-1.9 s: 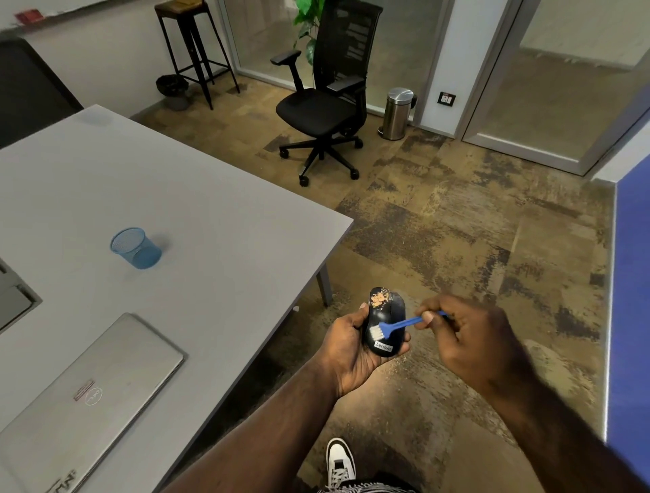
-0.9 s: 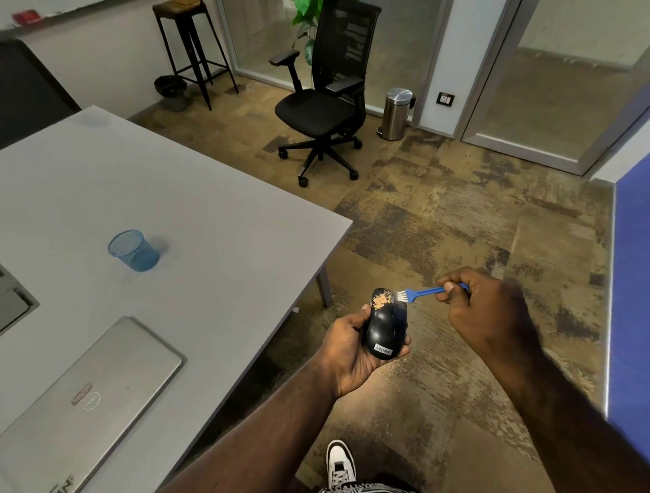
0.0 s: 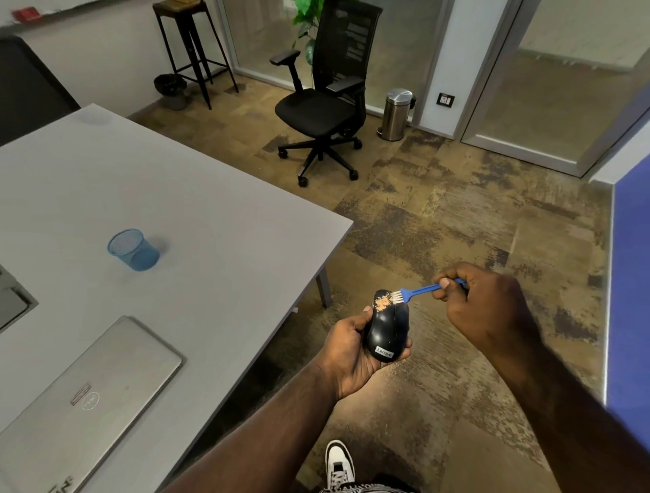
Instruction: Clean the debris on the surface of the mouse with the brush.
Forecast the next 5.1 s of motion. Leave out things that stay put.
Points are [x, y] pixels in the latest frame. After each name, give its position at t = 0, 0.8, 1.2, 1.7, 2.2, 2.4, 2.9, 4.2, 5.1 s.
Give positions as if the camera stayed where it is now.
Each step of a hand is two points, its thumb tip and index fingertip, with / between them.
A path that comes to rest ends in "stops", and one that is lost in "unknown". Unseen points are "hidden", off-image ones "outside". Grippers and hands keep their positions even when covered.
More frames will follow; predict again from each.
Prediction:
small blue brush with white bristles: [426, 290] [423, 281] [430, 283] [429, 290] [436, 291] [442, 287] [439, 290] [429, 280] [437, 280]
left hand: [370, 310]/[400, 319] [374, 314]/[401, 323] [372, 313]/[401, 322] [374, 312]/[403, 321] [370, 312]/[402, 319] [369, 313]/[405, 320] [369, 314]/[406, 322] [378, 318]/[411, 328] [378, 320]/[409, 330]
right hand: [447, 281]/[437, 277] [442, 271]/[432, 271] [447, 274]/[440, 274] [450, 278]/[441, 278] [455, 278]/[447, 280] [463, 279]/[453, 277] [460, 283]/[449, 281] [446, 271]/[439, 272] [459, 274]/[450, 273]

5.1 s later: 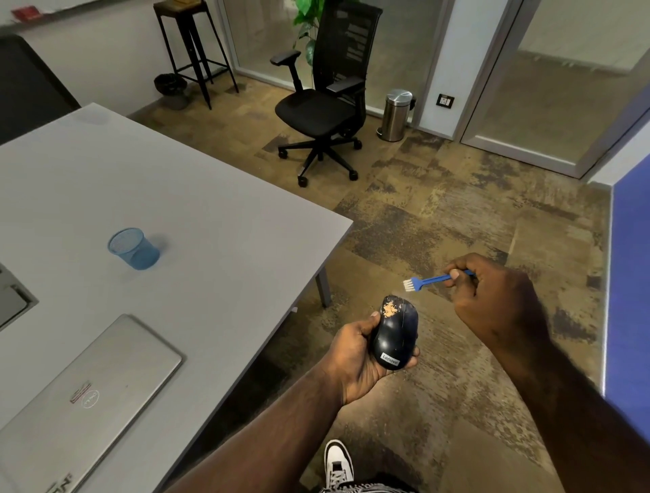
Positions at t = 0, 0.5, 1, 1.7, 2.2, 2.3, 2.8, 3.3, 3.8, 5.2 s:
small blue brush with white bristles: [437, 278] [431, 292] [427, 289] [428, 286] [425, 285] [424, 281] [428, 295] [424, 287] [425, 280] [425, 299]
right hand: [458, 273]/[449, 272] [451, 282]/[443, 281] [451, 281]/[441, 280] [448, 278]/[439, 277] [439, 274]/[431, 273] [443, 272]/[432, 271] [447, 283]/[434, 284] [442, 277]/[432, 279] [443, 271]/[433, 273] [446, 287]/[432, 288]

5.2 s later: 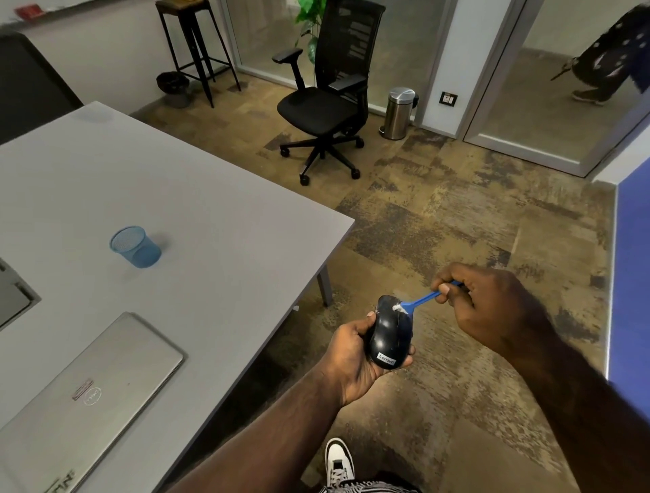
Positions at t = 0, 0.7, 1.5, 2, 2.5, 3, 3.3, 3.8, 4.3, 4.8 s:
black computer mouse: [391, 332] [388, 327] [392, 328] [388, 327] [383, 325] [384, 325] [383, 323] [382, 320] [381, 318] [387, 321]
small blue brush with white bristles: [427, 299] [434, 295] [428, 282] [437, 288] [431, 308] [435, 305] [424, 317] [437, 291] [424, 315] [418, 283]
left hand: [374, 317]/[406, 326] [371, 312]/[405, 321] [375, 313]/[406, 322] [371, 312]/[406, 320] [367, 310]/[402, 316] [367, 310]/[401, 317] [368, 308]/[398, 315] [365, 307]/[397, 314] [364, 303]/[393, 307] [371, 308]/[395, 311]
right hand: [447, 286]/[434, 287] [454, 285]/[443, 284] [448, 272]/[439, 275] [457, 280]/[445, 280] [450, 297]/[439, 297] [457, 296]/[444, 294] [446, 300]/[434, 299] [459, 284]/[448, 280] [445, 297]/[434, 297] [435, 275]/[426, 277]

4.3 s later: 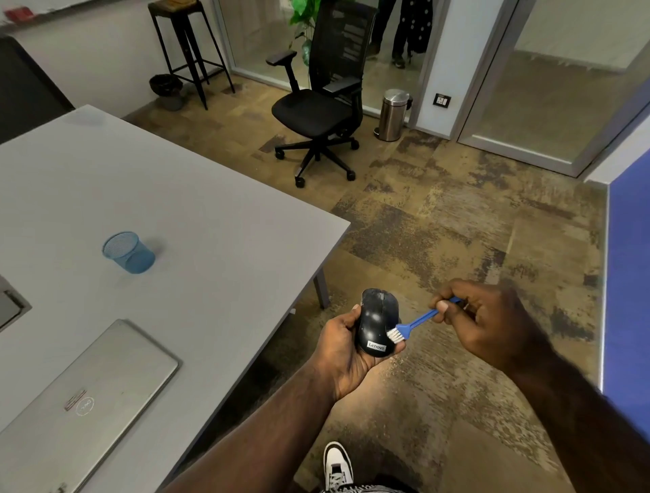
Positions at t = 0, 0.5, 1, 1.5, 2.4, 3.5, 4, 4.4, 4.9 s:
small blue brush with white bristles: [420, 320] [414, 289] [402, 309] [404, 296] [408, 288] [417, 321] [408, 320] [414, 300] [411, 286]
left hand: [361, 309]/[389, 312] [368, 314]/[392, 316] [369, 318]/[391, 318] [372, 320]/[393, 315] [371, 321]/[393, 318] [363, 319]/[391, 318] [357, 315]/[386, 318] [359, 313]/[390, 317] [368, 317]/[394, 319]
right hand: [442, 302]/[430, 302] [431, 280]/[422, 282] [420, 291]/[409, 295] [422, 282]/[411, 286] [428, 276]/[416, 278] [433, 308]/[423, 311] [431, 308]/[420, 309] [439, 292]/[429, 291] [432, 278]/[420, 278]

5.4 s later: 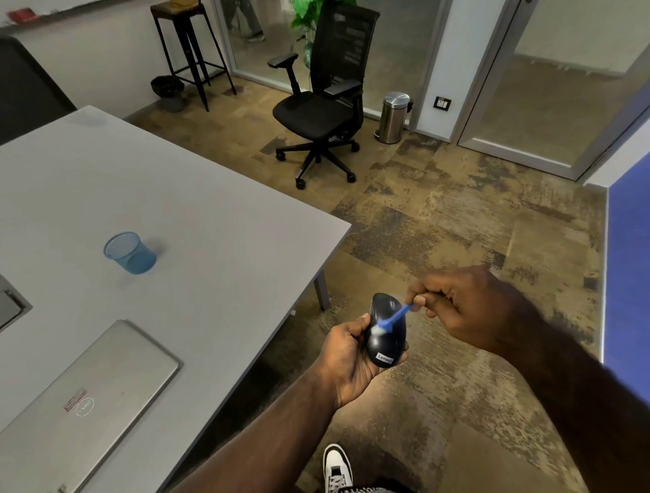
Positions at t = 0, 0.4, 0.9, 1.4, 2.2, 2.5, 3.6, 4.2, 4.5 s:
black computer mouse: [386, 330] [383, 321] [382, 325] [383, 326] [385, 327] [388, 328] [370, 313] [366, 313] [340, 309]
small blue brush with white bristles: [400, 313] [403, 302] [419, 289] [422, 297] [425, 287] [428, 284] [408, 306] [394, 288] [410, 257]
left hand: [371, 318]/[396, 321] [365, 310]/[392, 312] [366, 314]/[395, 317] [367, 315]/[397, 317] [369, 316]/[399, 318] [372, 317]/[401, 319] [353, 304]/[384, 304] [349, 305]/[380, 306] [324, 296]/[357, 298]
right hand: [420, 298]/[407, 300] [428, 293]/[411, 293] [444, 283]/[429, 280] [440, 287]/[428, 288] [448, 277]/[433, 277] [452, 274]/[435, 273] [435, 295]/[420, 293] [419, 283]/[405, 276] [430, 256]/[422, 248]

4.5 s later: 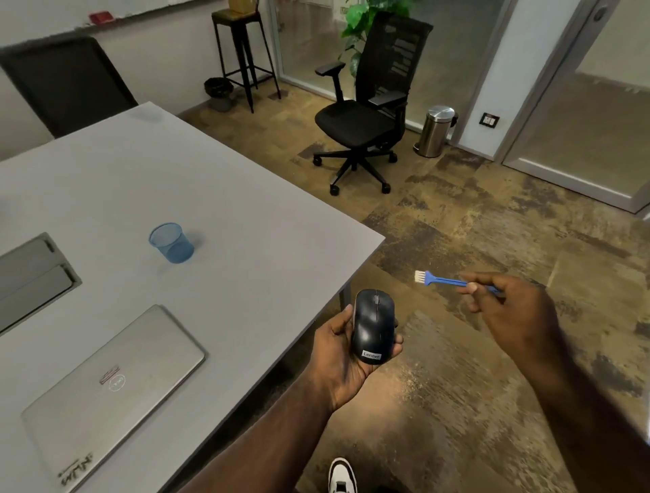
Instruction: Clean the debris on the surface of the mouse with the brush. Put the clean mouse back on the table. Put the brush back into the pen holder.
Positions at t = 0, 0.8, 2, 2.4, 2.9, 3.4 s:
black computer mouse: [373, 326] [245, 297] [231, 292] stops
small blue brush with white bristles: [452, 282] [266, 262] [241, 273] [240, 272] [209, 245] [162, 233]
left hand: [357, 311]/[390, 317] [237, 297]/[242, 297] [227, 296]/[229, 296] [227, 292]/[226, 298] [166, 320]/[161, 311] [133, 360]/[115, 346]
right hand: [474, 284]/[465, 273] [274, 276]/[271, 279] [247, 279]/[244, 283] [247, 279]/[243, 281] [217, 245]/[218, 242] [170, 223]/[168, 224]

